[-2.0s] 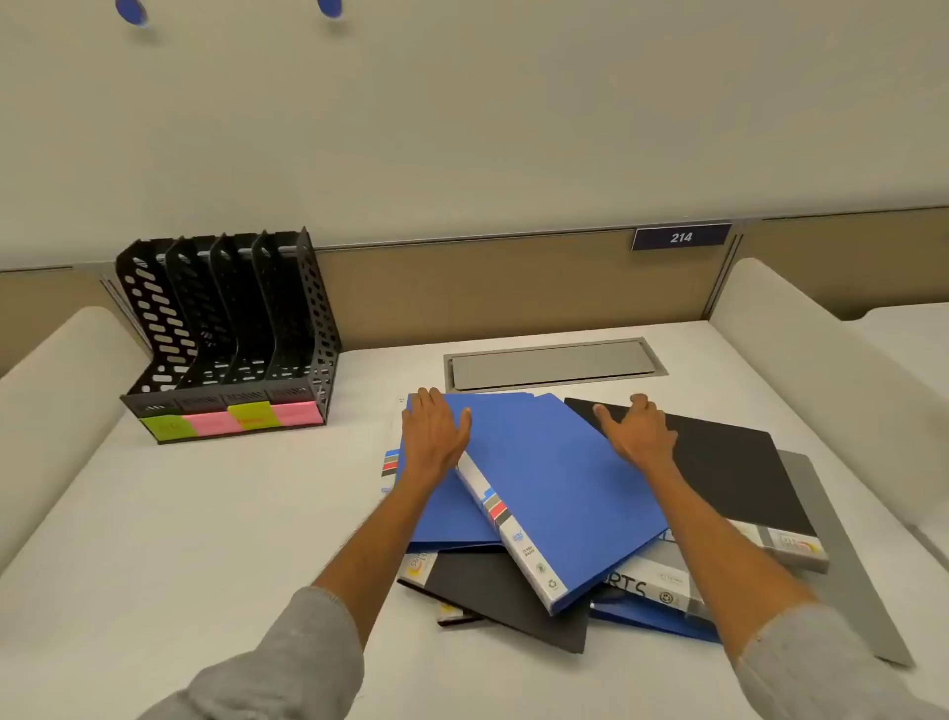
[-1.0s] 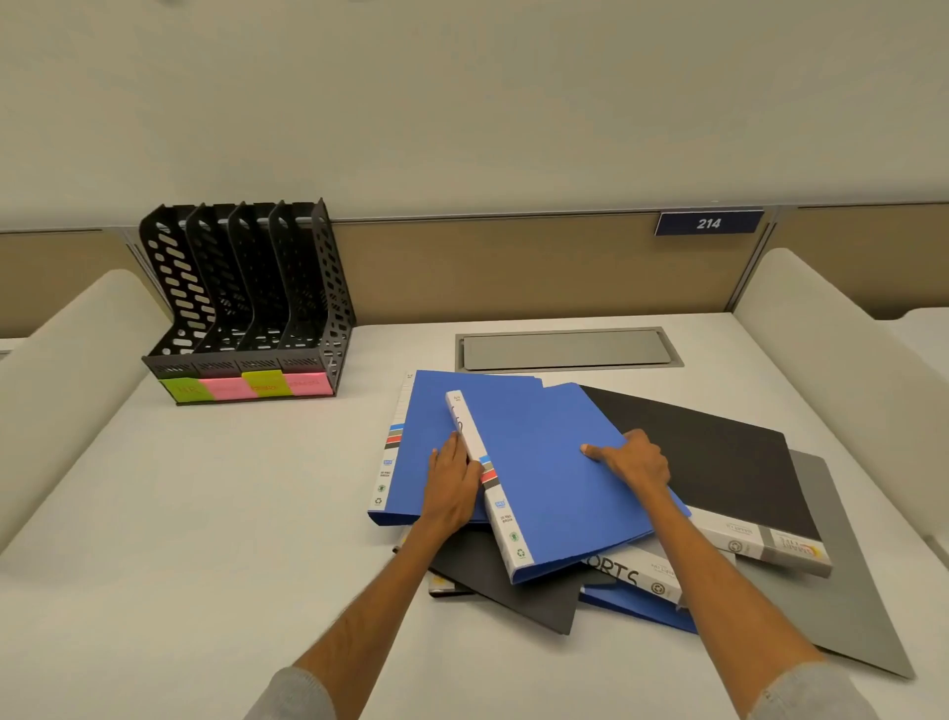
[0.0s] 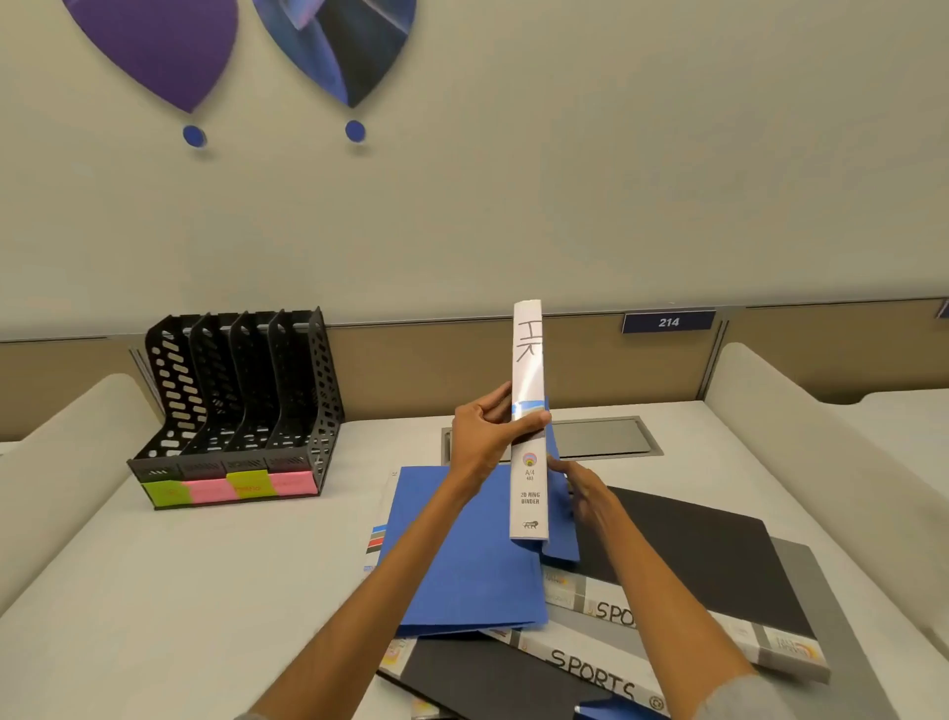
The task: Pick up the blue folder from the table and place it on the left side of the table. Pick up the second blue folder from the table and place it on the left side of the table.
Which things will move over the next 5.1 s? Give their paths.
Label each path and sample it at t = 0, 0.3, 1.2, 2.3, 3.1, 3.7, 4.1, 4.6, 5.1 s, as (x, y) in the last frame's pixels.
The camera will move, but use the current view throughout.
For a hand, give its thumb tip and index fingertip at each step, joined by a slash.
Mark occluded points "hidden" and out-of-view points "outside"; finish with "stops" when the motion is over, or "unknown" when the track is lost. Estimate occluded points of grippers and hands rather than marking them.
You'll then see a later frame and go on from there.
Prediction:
blue HR folder: (537, 438) (533, 425) (371, 498) (64, 652) (37, 668) (24, 664) stops
left hand: (543, 417)/(519, 382) (539, 404)/(518, 375) (285, 490)/(285, 490) outside outside (79, 640)/(89, 628) (239, 559)/(248, 557) (381, 556)/(355, 563) (393, 543)/(383, 546)
right hand: (539, 458)/(551, 477) (535, 450)/(543, 469) (416, 497)/(431, 501) (98, 651)/(158, 632) (61, 689)/(127, 625) (138, 643)/(164, 608) (304, 544)/(314, 533) (463, 544)/(489, 528) (475, 544)/(525, 528)

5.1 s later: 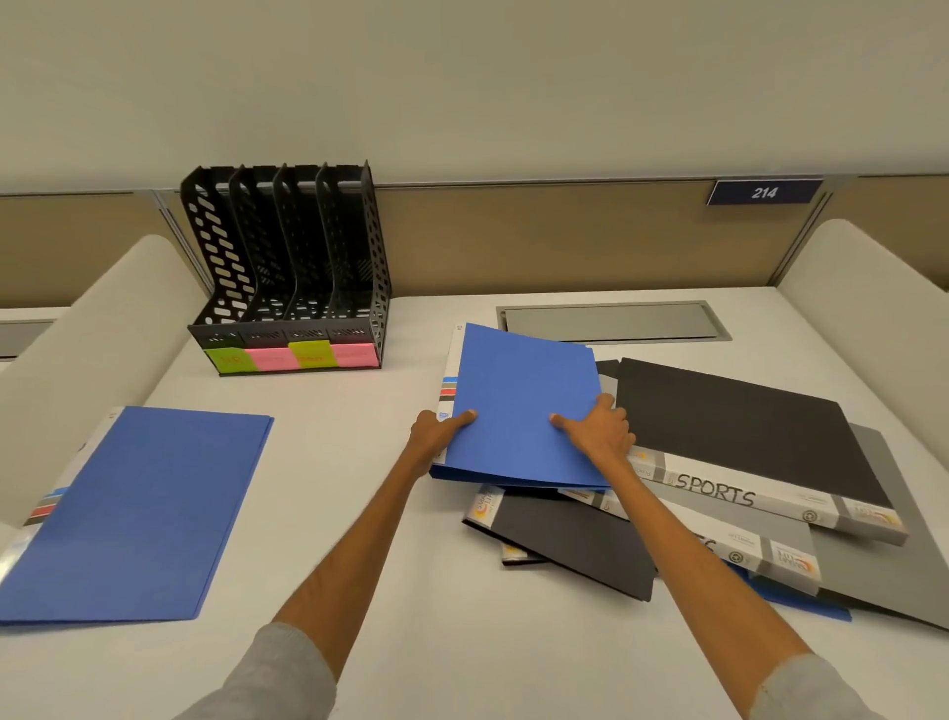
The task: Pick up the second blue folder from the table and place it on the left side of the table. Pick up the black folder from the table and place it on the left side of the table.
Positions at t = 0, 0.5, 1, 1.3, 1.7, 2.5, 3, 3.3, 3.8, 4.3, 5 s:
blue HR folder: (522, 405) (525, 317) (518, 273) (515, 272) (497, 274) (325, 391) (189, 481) (162, 504) (108, 512) (82, 520) (282, 431)
left hand: (474, 412)/(459, 415) (473, 294)/(457, 311) (528, 256)/(479, 256) (527, 254)/(476, 255) (501, 259)/(456, 260) (228, 392)/(222, 402) (82, 510)/(86, 497) (60, 537)/(54, 516) outside (102, 519)/(99, 489) (359, 437)/(357, 428)
right hand: (553, 415)/(600, 402) (542, 347)/(577, 339) (521, 322)/(539, 315) (512, 326)/(527, 319) (501, 325)/(519, 321) (356, 411)/(392, 399) (223, 498)/(286, 471) (201, 516)/(266, 489) (156, 534)/(223, 506) (193, 513)/(237, 482) (415, 443)/(437, 430)

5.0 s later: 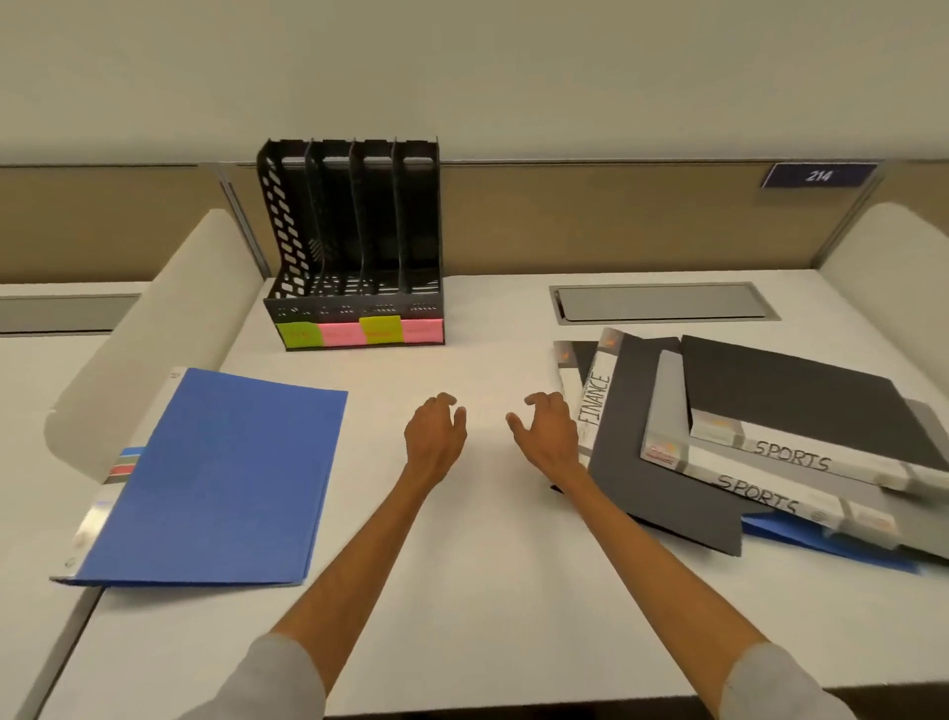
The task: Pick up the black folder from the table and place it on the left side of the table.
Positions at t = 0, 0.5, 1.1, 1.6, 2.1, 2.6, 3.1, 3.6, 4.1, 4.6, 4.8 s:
black SPORTS folder: (808, 408) (808, 408) (808, 408) outside outside outside outside outside (857, 232) (620, 280) (536, 329)
left hand: (458, 407)/(451, 399) (631, 403)/(618, 395) (737, 428)/(699, 395) (740, 398)/(724, 383) (764, 332)/(757, 306) (873, 342)/(801, 284) (880, 332)/(819, 261) (863, 333)/(831, 284) (759, 293)/(735, 249) (552, 310)/(543, 273) (478, 356)/(467, 328)
right hand: (512, 414)/(529, 402) (697, 404)/(706, 400) (871, 445)/(937, 456) (902, 452)/outside (910, 414)/(930, 441) (874, 376)/(876, 395) (855, 371)/(841, 396) (838, 358)/(825, 397) (742, 357)/(773, 358) (618, 358)/(627, 351) (556, 390)/(573, 380)

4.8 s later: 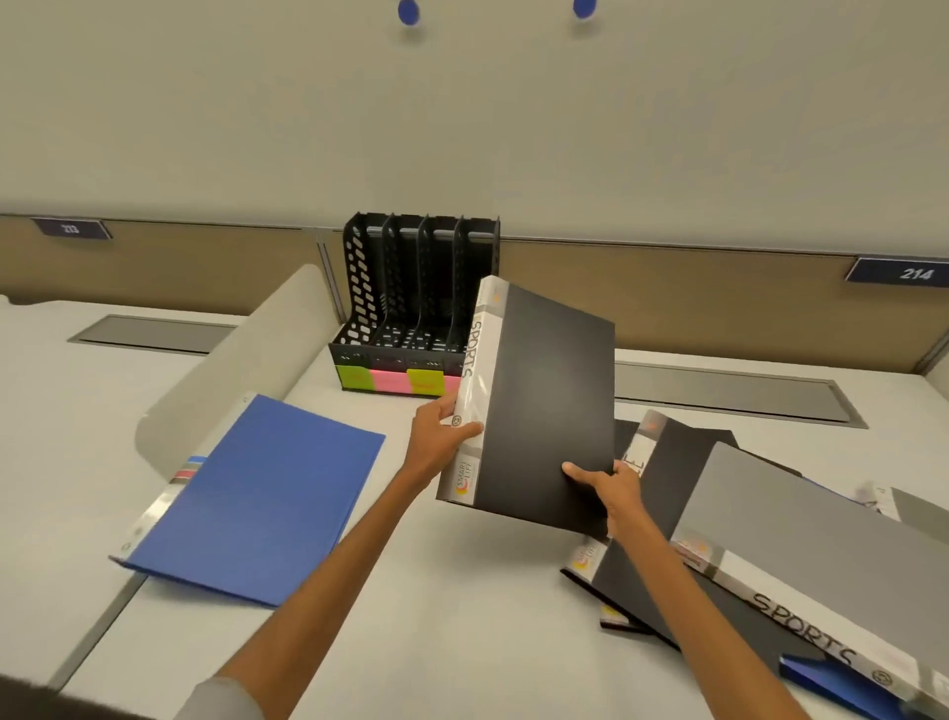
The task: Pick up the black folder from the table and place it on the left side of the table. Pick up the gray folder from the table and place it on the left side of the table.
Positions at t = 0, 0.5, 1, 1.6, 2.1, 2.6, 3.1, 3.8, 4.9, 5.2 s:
black SPORTS folder: (534, 405) (414, 493) (382, 509) (374, 522) stops
gray SPORTS folder: (823, 564) (823, 564) (823, 564) (823, 564) (823, 564) (823, 564) (835, 569) (816, 451) (795, 407) (782, 407)
left hand: (481, 424)/(475, 395) (351, 508)/(341, 494) (320, 521)/(302, 522) (364, 506)/(363, 497) (580, 497)/(564, 500) (706, 542)/(665, 523) (701, 535)/(690, 539) (798, 434)/(787, 423) (802, 460)/(771, 400) (783, 450)/(749, 390)
right hand: (561, 468)/(585, 460) (437, 545)/(476, 535) (397, 562)/(461, 536) (438, 542)/(477, 523) (655, 512)/(672, 501) (879, 597)/(925, 597) (898, 605)/outside (845, 520)/(843, 519) (808, 485)/(803, 483) (789, 482)/(787, 495)

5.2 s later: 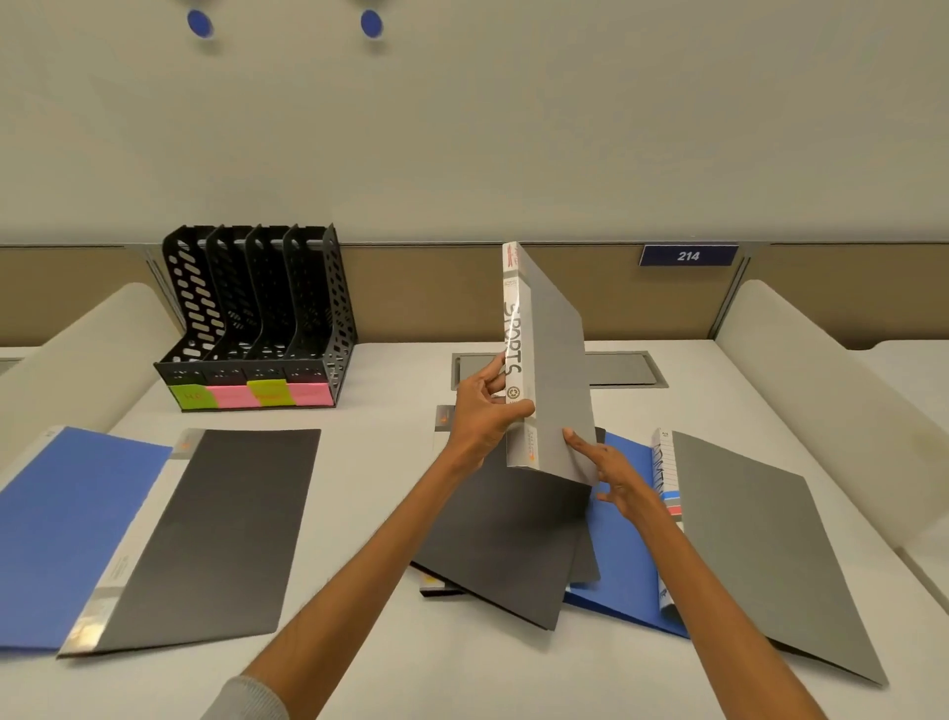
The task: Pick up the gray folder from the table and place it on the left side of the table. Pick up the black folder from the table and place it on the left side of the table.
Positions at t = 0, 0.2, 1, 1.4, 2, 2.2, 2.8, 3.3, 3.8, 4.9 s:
gray SPORTS folder: (546, 368) (518, 375) (316, 463) (247, 508) (235, 519) (231, 518) (221, 522) (209, 526) stops
black FINANCE folder: (507, 527) (507, 527) (507, 527) (507, 527) (507, 527) (507, 527) (507, 527) (507, 527) (502, 496) (552, 475)
left hand: (535, 403)/(513, 356) (491, 397)/(469, 354) (217, 481)/(221, 463) (140, 535)/(141, 527) (122, 560)/(117, 538) (120, 558)/(117, 537) (127, 548)/(122, 517) (280, 517)/(280, 505) (434, 543)/(423, 530) (486, 522)/(469, 515)
right hand: (568, 433)/(581, 447) (550, 429)/(567, 437) (315, 504)/(386, 506) (241, 560)/(319, 550) (226, 576)/(298, 562) (220, 583)/(294, 560) (228, 568)/(289, 541) (366, 520)/(390, 506) (507, 535)/(564, 525) (559, 516)/(623, 501)

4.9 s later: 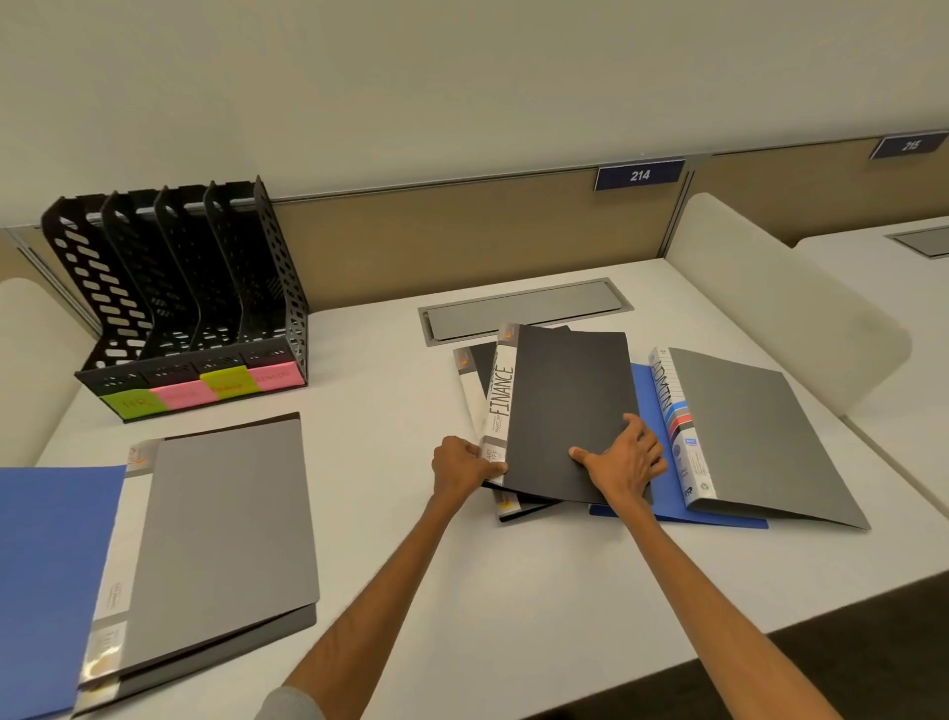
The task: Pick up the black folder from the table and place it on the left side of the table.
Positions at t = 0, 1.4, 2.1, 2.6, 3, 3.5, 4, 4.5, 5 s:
black FINANCE folder: (560, 411) (548, 323) (549, 329) (485, 340) (396, 393) (312, 454) (295, 494) (296, 511) (294, 516)
left hand: (507, 468)/(486, 466) (509, 342)/(493, 346) (521, 350)/(511, 355) (428, 391)/(425, 370) (328, 458)/(328, 444) (236, 534)/(234, 517) (219, 569)/(216, 562) (227, 574)/(215, 568) (306, 515)/(292, 484)
right hand: (572, 449)/(628, 423) (554, 369)/(574, 372) (550, 383)/(556, 382) (506, 394)/(549, 376) (433, 425)/(481, 390) (357, 476)/(402, 435) (341, 509)/(392, 466) (343, 523)/(392, 484) (414, 476)/(441, 447)

